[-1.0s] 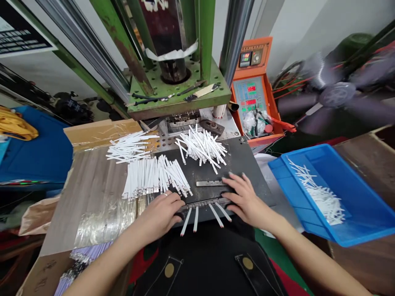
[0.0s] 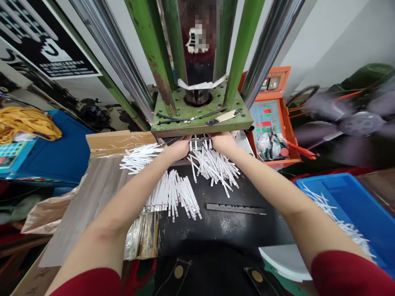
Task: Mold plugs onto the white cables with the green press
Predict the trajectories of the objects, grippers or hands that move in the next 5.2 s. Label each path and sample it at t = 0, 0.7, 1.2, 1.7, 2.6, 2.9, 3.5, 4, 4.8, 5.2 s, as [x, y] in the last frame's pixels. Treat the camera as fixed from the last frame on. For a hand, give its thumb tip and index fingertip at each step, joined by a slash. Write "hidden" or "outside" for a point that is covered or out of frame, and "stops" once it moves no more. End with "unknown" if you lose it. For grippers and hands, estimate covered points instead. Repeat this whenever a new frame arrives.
slotted metal jig bar: [236, 209] [236, 209] [236, 209] [236, 209] [210, 237] [214, 235] [214, 235] [212, 235] [215, 230] [214, 230]
set of four white cables: hidden hidden hidden hidden hidden hidden [204, 205] [220, 232] [226, 258] [221, 243]
left hand: [189, 143]/[191, 132] [175, 241]/[188, 233] [160, 249]/[166, 252] [163, 264]/[163, 270] [194, 238]/[194, 230] [187, 240]/[188, 230] [199, 216]/[196, 198] [203, 233]/[209, 233] [201, 238]/[211, 236] [197, 239]/[202, 241]
right hand: [212, 136]/[205, 129] [257, 255]/[243, 266] unknown

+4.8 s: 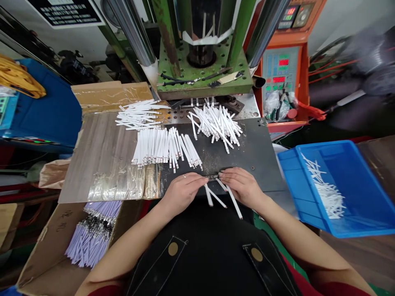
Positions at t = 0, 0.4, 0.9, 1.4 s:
set of four white cables: [221, 196] [218, 186] [216, 191] [216, 191]
left hand: [199, 182]/[209, 181] [195, 183]/[200, 185] [186, 172]/[190, 158] [189, 171]/[191, 157]
right hand: [226, 183]/[218, 183] [228, 179]/[221, 174] [220, 168]/[214, 162] [209, 164]/[202, 153]

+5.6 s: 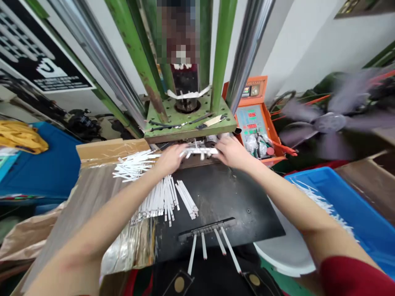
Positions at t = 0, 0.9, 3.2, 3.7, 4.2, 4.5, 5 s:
slotted metal jig bar: [201, 150] [230, 194] [244, 198] [244, 198] [244, 198] [238, 197] [204, 229]
set of four white cables: [201, 153] [228, 171] stops
right hand: [210, 151]/[209, 145] [243, 188]/[239, 184] unknown

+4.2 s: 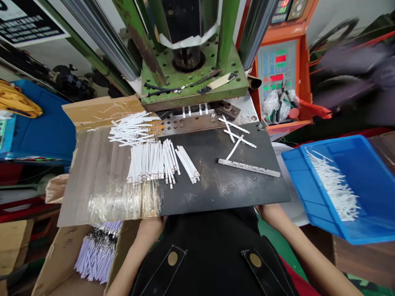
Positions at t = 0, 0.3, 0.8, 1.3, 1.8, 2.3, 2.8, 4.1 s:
slotted metal jig bar: [249, 168] [243, 166] [204, 193] [212, 194] [212, 194] [210, 194] [210, 194] [204, 193]
set of four white cables: hidden hidden hidden [188, 155] [201, 164] [222, 196] [217, 219] [213, 209]

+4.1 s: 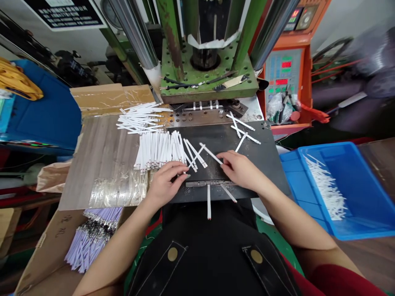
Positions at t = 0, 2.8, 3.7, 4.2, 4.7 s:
slotted metal jig bar: [211, 183] [211, 183] [215, 182] [205, 92] [205, 96]
set of four white cables: [206, 105] [308, 159] [230, 130] hidden hidden
set of four white cables: [217, 197] [217, 197] [217, 195] [207, 102] [206, 103]
left hand: [186, 174]/[189, 170] [220, 170]/[223, 168] [190, 187]/[192, 184] unknown
right hand: [225, 165]/[218, 161] [300, 147]/[267, 157] [243, 185]/[236, 181] [229, 84]/[220, 75] [220, 95]/[210, 86]

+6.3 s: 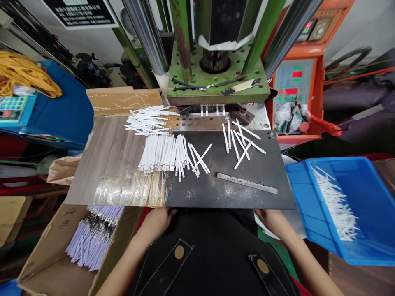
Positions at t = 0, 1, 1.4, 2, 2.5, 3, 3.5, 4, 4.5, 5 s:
slotted metal jig bar: [247, 183] [247, 183] [226, 184] [228, 184] [233, 185] [226, 183] [225, 184] [218, 193] stops
set of four white cables: [197, 159] [193, 156] [232, 157] [237, 191] [235, 193] [232, 194] [232, 197] [222, 208] stops
left hand: [173, 211]/[177, 213] [177, 181]/[180, 180] [211, 187]/[214, 189] [215, 183]/[219, 185] [219, 177]/[229, 168] [208, 184]/[209, 188] [209, 183]/[213, 184] [173, 179]/[184, 167] [197, 171]/[201, 153] [195, 172]/[192, 146]
right hand: [253, 208]/[248, 206] [202, 165]/[202, 158] [231, 174]/[233, 175] [236, 189]/[230, 190] [244, 179]/[240, 179] [246, 183]/[243, 185] [241, 193]/[232, 192] [221, 166]/[215, 158] [214, 169]/[203, 152] [211, 171]/[202, 155]

